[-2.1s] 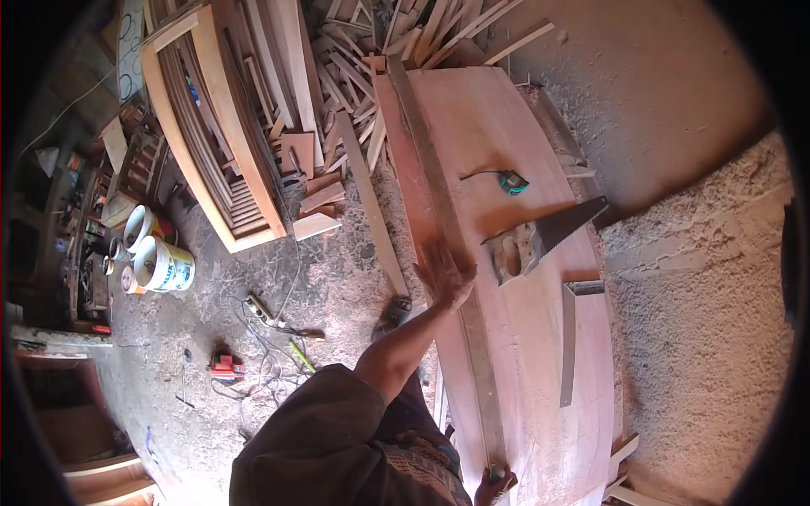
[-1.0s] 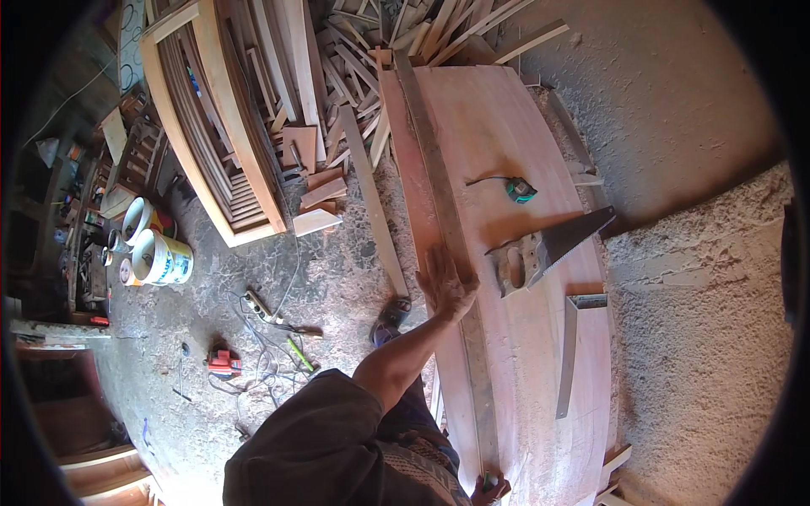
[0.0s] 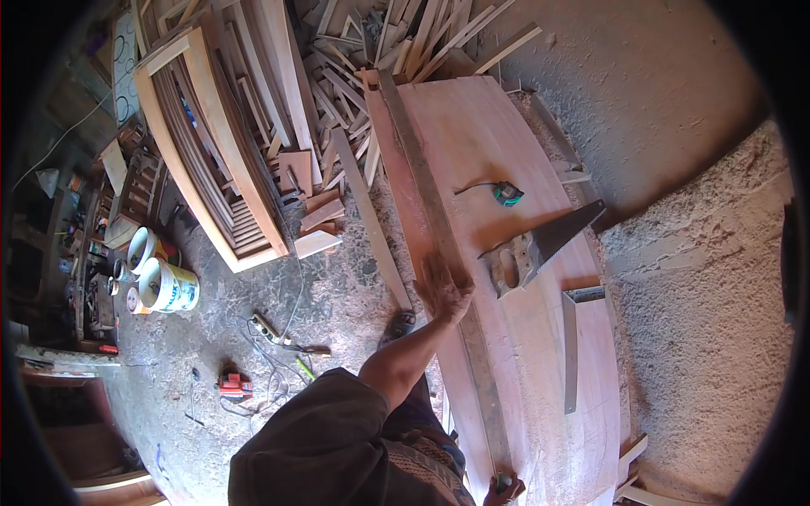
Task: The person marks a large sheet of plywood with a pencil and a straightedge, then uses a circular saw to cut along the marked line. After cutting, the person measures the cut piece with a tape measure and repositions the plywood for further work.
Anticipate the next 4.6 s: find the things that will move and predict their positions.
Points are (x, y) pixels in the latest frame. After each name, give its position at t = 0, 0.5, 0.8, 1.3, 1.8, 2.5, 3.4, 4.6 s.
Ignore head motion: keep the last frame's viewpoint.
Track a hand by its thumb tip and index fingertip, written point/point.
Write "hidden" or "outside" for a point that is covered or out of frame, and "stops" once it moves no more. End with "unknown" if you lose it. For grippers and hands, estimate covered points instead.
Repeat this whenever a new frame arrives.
long wooden straightedge strip: (475, 342) (482, 415) (484, 409) (483, 409) (484, 410) (484, 410) (473, 349) (466, 310)
left hand: (471, 281)/(437, 257) (478, 267)/(459, 236) (481, 273)/(465, 242) (480, 270)/(463, 238) (474, 266)/(455, 234) (470, 263)/(449, 232) (457, 272)/(448, 246) (448, 249)/(439, 205)
right hand: (495, 476)/(508, 475) (482, 468)/(503, 464) (485, 464)/(505, 459) (486, 465)/(502, 460) (485, 466)/(501, 461) (483, 467)/(501, 459) (496, 475)/(507, 473) (496, 252)/(496, 256)

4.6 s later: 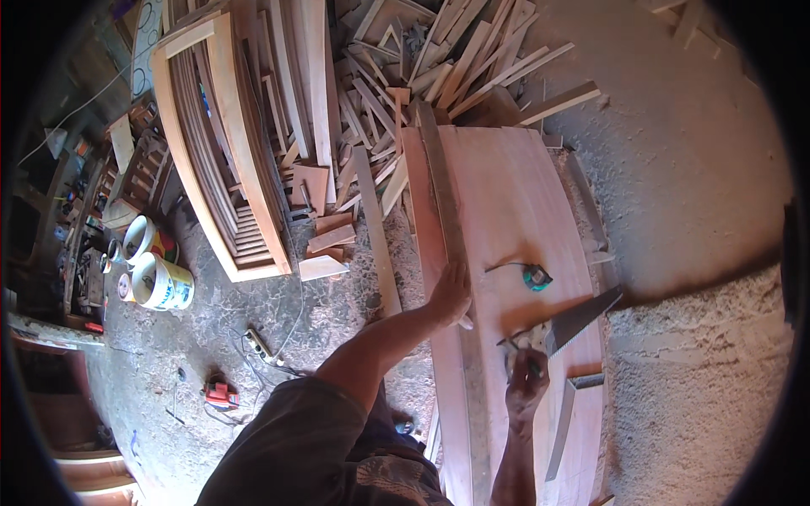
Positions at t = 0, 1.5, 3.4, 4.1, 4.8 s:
long wooden straightedge strip: (475, 386) (473, 362) (466, 386) (473, 452) (473, 502)
green pencil: (513, 344) (443, 216) (467, 486) (486, 498) outside
left hand: (466, 322)/(465, 275) (475, 317)/(471, 308) (456, 316)/(463, 286) (474, 394)/(484, 390) (480, 447)/(477, 474)
right hand: (521, 354)/(519, 357) (445, 226)/(445, 225) (458, 492)/(464, 485) (467, 487)/(482, 489) outside

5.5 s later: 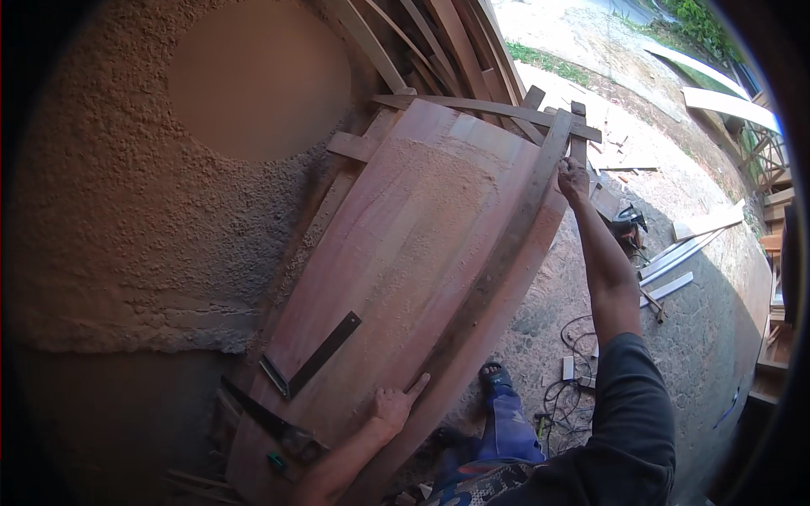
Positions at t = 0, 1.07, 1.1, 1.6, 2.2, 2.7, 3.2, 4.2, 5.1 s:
long wooden straightedge strip: (458, 329) (436, 339) (435, 344) (406, 372) (306, 234) (291, 244) (299, 254) (304, 242) (304, 242)
green pencil: (564, 159) (441, 426) (439, 415) (384, 364) (289, 241) (287, 232) (292, 229) (343, 357) (601, 248)
left hand: (399, 403)/(425, 376) (397, 438)/(379, 412) (397, 441)/(377, 416) (373, 440)/(355, 420) (326, 452)/(313, 463) (326, 446)/(326, 457) (360, 459)/(356, 464) (350, 463)/(351, 470) (454, 329)/(420, 312)
right hand: (562, 160)/(564, 158) (430, 449)/(427, 436) (431, 442)/(428, 427) (416, 376)/(391, 373) (314, 246)/(291, 245) (301, 232)/(287, 234) (312, 232)/(290, 233) (360, 388)/(343, 367) (589, 250)/(584, 250)

